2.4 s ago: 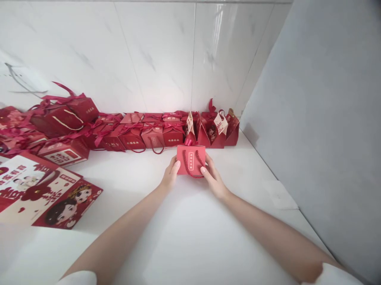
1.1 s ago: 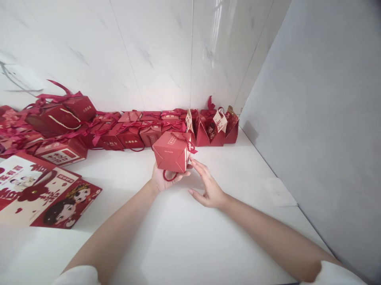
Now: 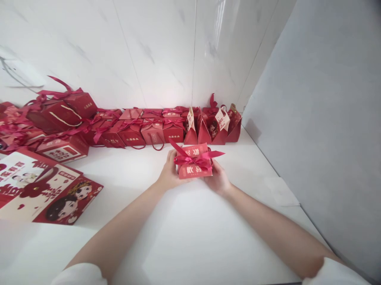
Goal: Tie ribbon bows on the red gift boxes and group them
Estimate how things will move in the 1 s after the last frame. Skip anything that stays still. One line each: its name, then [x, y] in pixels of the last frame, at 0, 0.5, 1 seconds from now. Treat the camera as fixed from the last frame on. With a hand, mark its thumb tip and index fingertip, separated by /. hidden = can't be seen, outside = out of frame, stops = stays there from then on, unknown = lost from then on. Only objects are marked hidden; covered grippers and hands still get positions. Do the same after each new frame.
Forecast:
red gift box with bow and cord handle: [194, 162] [197, 167] [196, 171]
right hand: [210, 156]/[195, 156] [213, 156]/[197, 152] [210, 157]/[209, 148]

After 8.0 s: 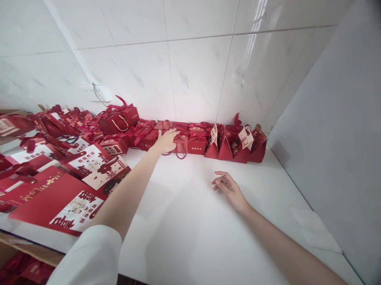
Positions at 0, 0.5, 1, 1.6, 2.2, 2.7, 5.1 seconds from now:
double-happiness box with ribbon bow: [180, 143] [180, 143] [181, 149] [193, 164] [224, 162] [228, 173] [224, 167]
left hand: [174, 145]/[180, 132] [193, 140]/[184, 134] [184, 148]/[183, 138] [192, 156]/[195, 144] [222, 161]/[216, 147] [231, 186]/[216, 157] [224, 171]/[209, 151]
right hand: [217, 180]/[216, 174] [217, 179]/[216, 174] [218, 178]/[216, 173] [217, 182]/[218, 165] [239, 168]/[229, 160] [148, 211]/[150, 192] unknown

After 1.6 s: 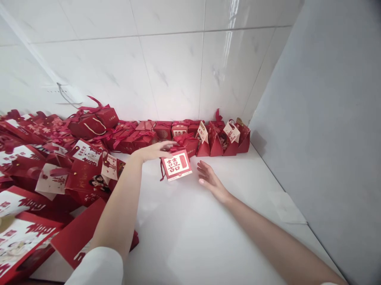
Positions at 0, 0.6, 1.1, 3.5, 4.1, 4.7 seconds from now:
double-happiness box with ribbon bow: [176, 164] [205, 160] [211, 169] [207, 164] [221, 179] [225, 185]
large triangular red box with white flap: [80, 236] [80, 236] [80, 236] hidden [264, 144] [264, 144]
small triangular red box with cream tag: [203, 140] [203, 140] [203, 140] [203, 140] [204, 138] [214, 139]
left hand: [174, 157]/[177, 144] [202, 158]/[197, 145] [213, 182]/[198, 155] [207, 167]/[192, 150] [218, 190]/[210, 158] [222, 202]/[218, 164]
right hand: [200, 179]/[200, 163] [219, 163]/[210, 157] [129, 219]/[132, 199] unknown

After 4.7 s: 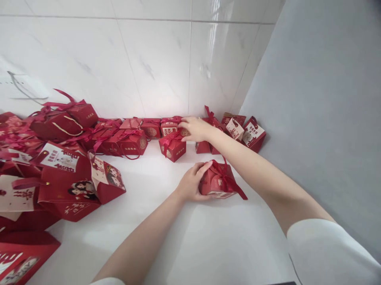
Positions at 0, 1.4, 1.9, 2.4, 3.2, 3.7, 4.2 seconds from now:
double-happiness box with ribbon bow: [218, 181] [180, 154] [194, 154] [191, 162] [187, 192] stops
triangular red box with gold handle: [24, 257] [24, 257] [24, 257] [24, 257] [24, 257] [75, 226] [108, 206]
triangular red box with couple photo: [68, 184] [68, 184] [68, 184] [68, 184] [68, 184] [106, 178] [148, 161]
left hand: [216, 199]/[211, 161] [171, 152]/[172, 148] [182, 164]/[179, 146] [178, 153]/[183, 153] unknown
right hand: [185, 139]/[180, 126] [196, 154]/[194, 149] [191, 169]/[209, 143] [199, 180]/[201, 161] [161, 169]/[153, 158] [57, 177]/[90, 163] [153, 149]/[150, 145]

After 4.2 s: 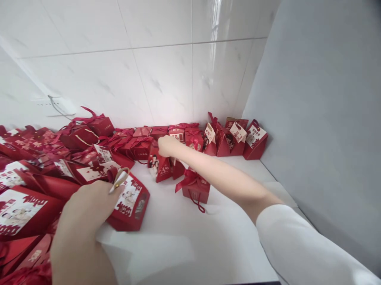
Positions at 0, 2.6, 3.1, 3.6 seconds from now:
triangular red box with gold handle: [128, 202] [158, 158] stops
triangular red box with couple photo: [159, 164] [175, 154] stops
red double-happiness box with ribbon: hidden [104, 258] [115, 227] [125, 198]
triangular red box with gold print: hidden [77, 218] [144, 206] [190, 144]
left hand: [124, 183]/[114, 197] [114, 261]/[88, 236] unknown
right hand: [163, 153]/[161, 149] [68, 237]/[85, 197] [146, 229]/[142, 197] [196, 153]/[188, 139]

